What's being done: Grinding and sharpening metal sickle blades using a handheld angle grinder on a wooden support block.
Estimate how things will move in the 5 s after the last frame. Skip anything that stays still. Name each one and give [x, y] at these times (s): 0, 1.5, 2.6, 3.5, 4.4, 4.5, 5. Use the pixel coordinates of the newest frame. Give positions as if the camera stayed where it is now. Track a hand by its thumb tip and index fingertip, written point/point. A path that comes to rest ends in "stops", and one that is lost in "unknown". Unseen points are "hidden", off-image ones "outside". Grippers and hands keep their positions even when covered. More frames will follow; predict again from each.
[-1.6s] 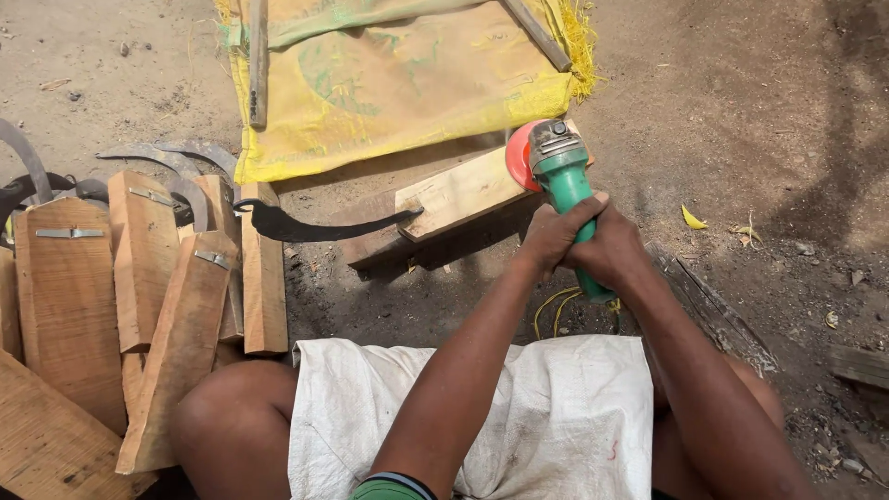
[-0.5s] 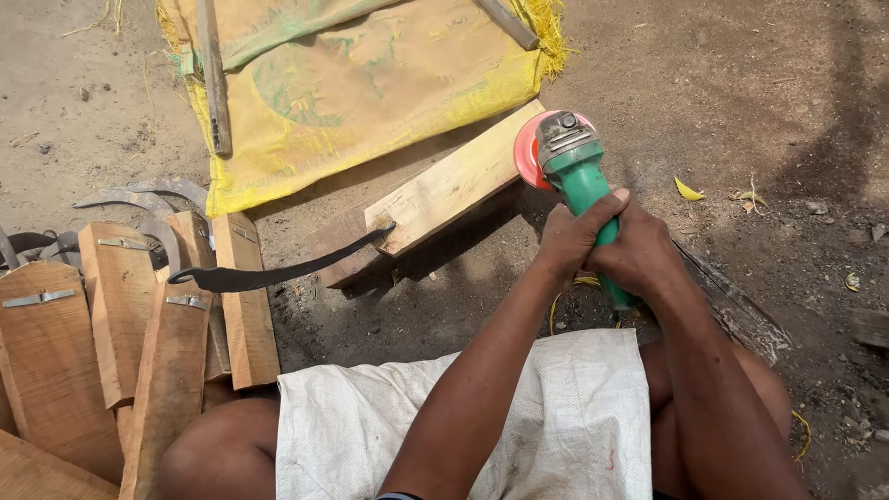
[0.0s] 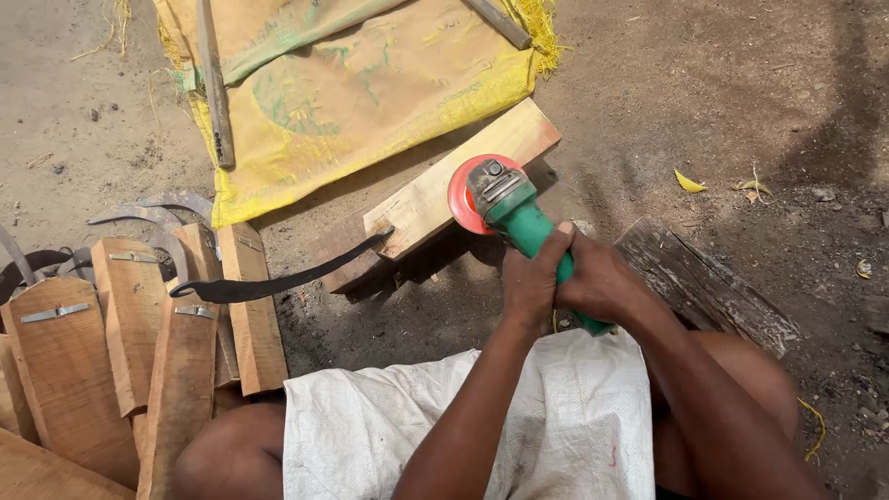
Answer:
green angle grinder with orange disc: [522, 222] [487, 215] [540, 184] [480, 214] [430, 193] [437, 197] [508, 230]
left hand: [565, 227]/[564, 229] [522, 228]/[520, 234] [574, 201]/[565, 215] [514, 225]/[515, 234] [455, 199]/[466, 211] [463, 204]/[474, 216] [539, 239]/[545, 248]
right hand: [551, 289]/[563, 247] [493, 288]/[513, 239] [523, 261]/[552, 216] [484, 289]/[505, 241] [443, 263]/[458, 220] [449, 271]/[467, 226] [518, 298]/[543, 257]

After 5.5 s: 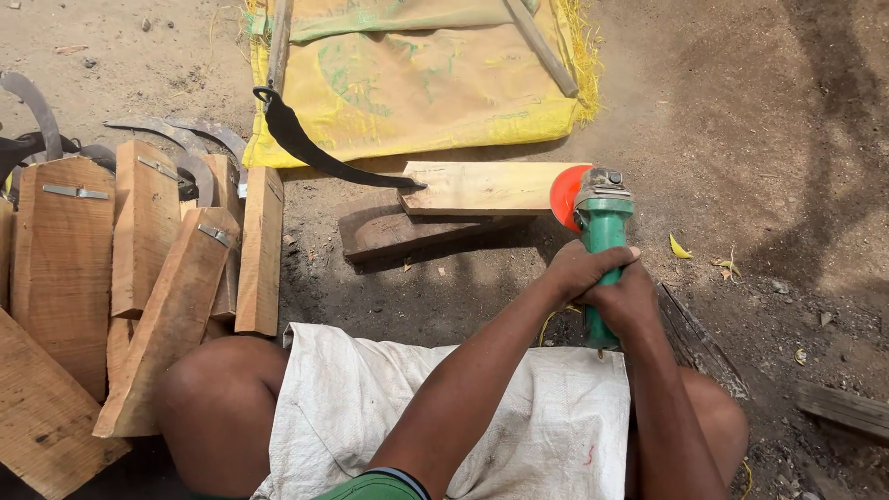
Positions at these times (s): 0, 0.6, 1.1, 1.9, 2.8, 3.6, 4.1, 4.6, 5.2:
green angle grinder with orange disc: [603, 233] [480, 257] [551, 242] [607, 230] [634, 211] [630, 204] [603, 166] [459, 156] [548, 148]
curved sickle blade on pale wooden base: [453, 187] [453, 187] [453, 187] [453, 187] [432, 162] [438, 174] [432, 159] [444, 171] [456, 165]
left hand: [629, 254]/[617, 265] [517, 269]/[514, 285] [583, 257]/[579, 274] [623, 265]/[580, 251] [312, 218]/[335, 219] [379, 323]/[317, 269] [370, 230]/[354, 241] [395, 230]/[386, 248] [395, 235]/[385, 258]
right hand: [572, 298]/[596, 277] [498, 330]/[513, 291] [545, 313]/[568, 285] [583, 287]/[587, 261] [596, 260]/[607, 235] [597, 251]/[608, 222] [584, 221]/[602, 189] [465, 217]/[476, 170] [539, 204]/[561, 172]

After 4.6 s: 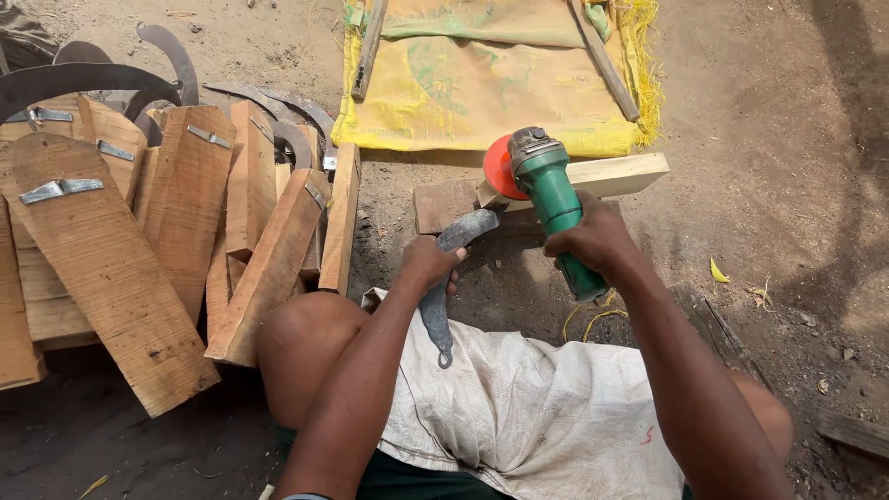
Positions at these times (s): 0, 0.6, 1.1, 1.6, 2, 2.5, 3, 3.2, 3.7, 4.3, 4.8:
green angle grinder with orange disc: [550, 192] [631, 193] [675, 189] [712, 188] [571, 195] [664, 192] [712, 183] [727, 192] [732, 220] [555, 214] [615, 218]
curved sickle blade on pale wooden base: [506, 197] [524, 192] [530, 190] [535, 188] [516, 199] [530, 190] [537, 189] [532, 196] [541, 186] [515, 224] [527, 214]
left hand: [464, 251]/[452, 268] [466, 256]/[453, 277] [469, 255]/[452, 273] [471, 254]/[456, 270] [476, 252]/[461, 272] [473, 255]/[460, 273] [468, 255]/[452, 263] [467, 257]/[456, 266] [471, 254]/[459, 260] [478, 263]/[473, 271] [469, 262]/[463, 272]
right hand: [552, 251]/[561, 206] [619, 246]/[638, 216] [657, 238]/[680, 213] [684, 233]/[705, 210] [574, 258]/[595, 221] [652, 250]/[681, 217] [694, 235]/[719, 214] [714, 229]/[718, 220] [714, 255]/[714, 241] [573, 277]/[574, 238] [619, 278]/[631, 241]

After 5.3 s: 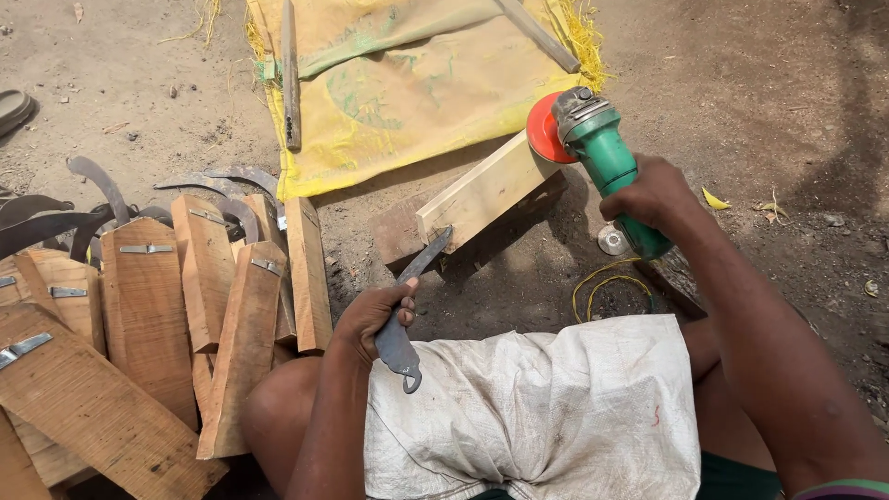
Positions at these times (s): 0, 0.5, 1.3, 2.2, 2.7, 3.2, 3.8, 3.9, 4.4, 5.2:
green angle grinder with orange disc: [601, 153] [612, 140] [636, 191] [653, 174] [511, 217] [537, 182] [636, 124] [638, 121] [523, 227] [636, 134]
curved sickle blade on pale wooden base: [460, 210] [458, 209] [456, 209] [463, 235] [455, 226] [459, 222] [466, 221] [465, 220] [451, 228] [467, 217]
left hand: [411, 280]/[410, 291] [399, 282]/[401, 291] [359, 260]/[368, 262] [292, 216]/[316, 218] [312, 206]/[337, 203] [325, 203]/[333, 218] [324, 205]/[333, 218] [321, 206]/[333, 218] [308, 201]/[332, 214] [312, 201]/[336, 215]
right hand: [608, 215]/[619, 184] [610, 192]/[611, 167] [633, 238]/[631, 217] [639, 232]/[649, 198] [539, 280]/[540, 232] [552, 243]/[566, 205] [625, 182]/[647, 155] [621, 182]/[646, 153] [551, 293]/[555, 253] [629, 195]/[650, 166]

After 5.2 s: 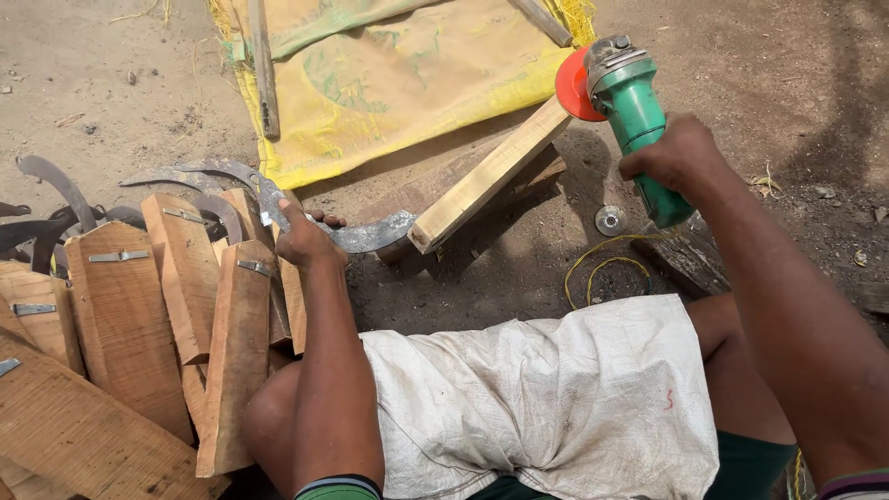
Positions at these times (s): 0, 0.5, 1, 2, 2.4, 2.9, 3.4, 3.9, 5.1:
green angle grinder with orange disc: [632, 111] [510, 211] [619, 126] [572, 205] [629, 159] [666, 144] [638, 187] [668, 157] [581, 204]
curved sickle blade on pale wooden base: [451, 207] [434, 217] [446, 207] [450, 207] [452, 205] [459, 204] [446, 203] [451, 182] [458, 177]
left hand: [278, 197]/[306, 212] [272, 196]/[299, 209] [278, 195]/[304, 209] [272, 165]/[300, 178] [273, 166]/[296, 176] [272, 169]/[298, 183] [317, 214]/[291, 226] [374, 221]/[364, 212] [396, 222]/[386, 228]
right hand: [625, 179]/[647, 145] [543, 282]/[549, 239] [624, 192]/[644, 160] [598, 269]/[602, 238] [640, 223]/[652, 200] [661, 199]/[665, 183] [634, 218]/[627, 205] [651, 191]/[648, 180] [602, 262]/[594, 231]

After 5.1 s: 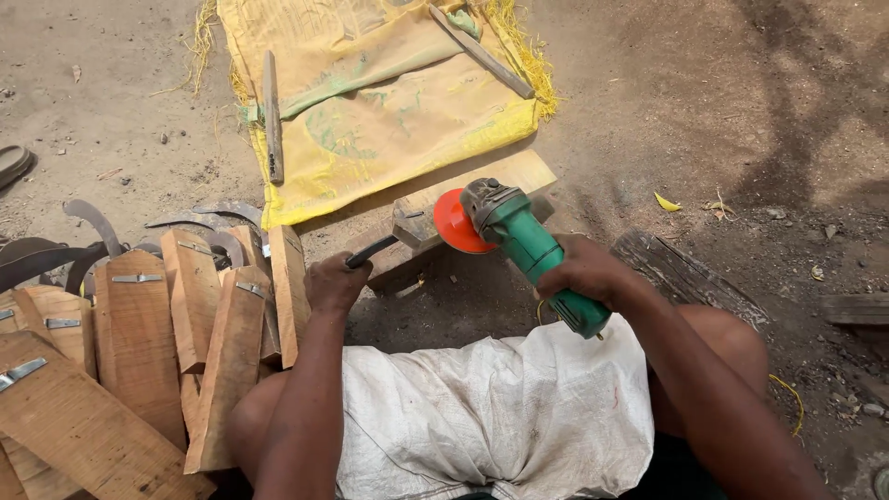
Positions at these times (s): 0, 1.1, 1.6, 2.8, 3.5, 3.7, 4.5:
green angle grinder with orange disc: [522, 239] [620, 191] [520, 206] [523, 220] [551, 240] [530, 215] [527, 190]
curved sickle blade on pale wooden base: [424, 219] [447, 224] [441, 219] [435, 211] [446, 217] stops
right hand: [542, 291]/[539, 263] [609, 227]/[614, 217] [529, 261]/[534, 239] [532, 275]/[534, 253] [560, 292]/[560, 271] [535, 264]/[539, 246] [531, 241]/[542, 221]

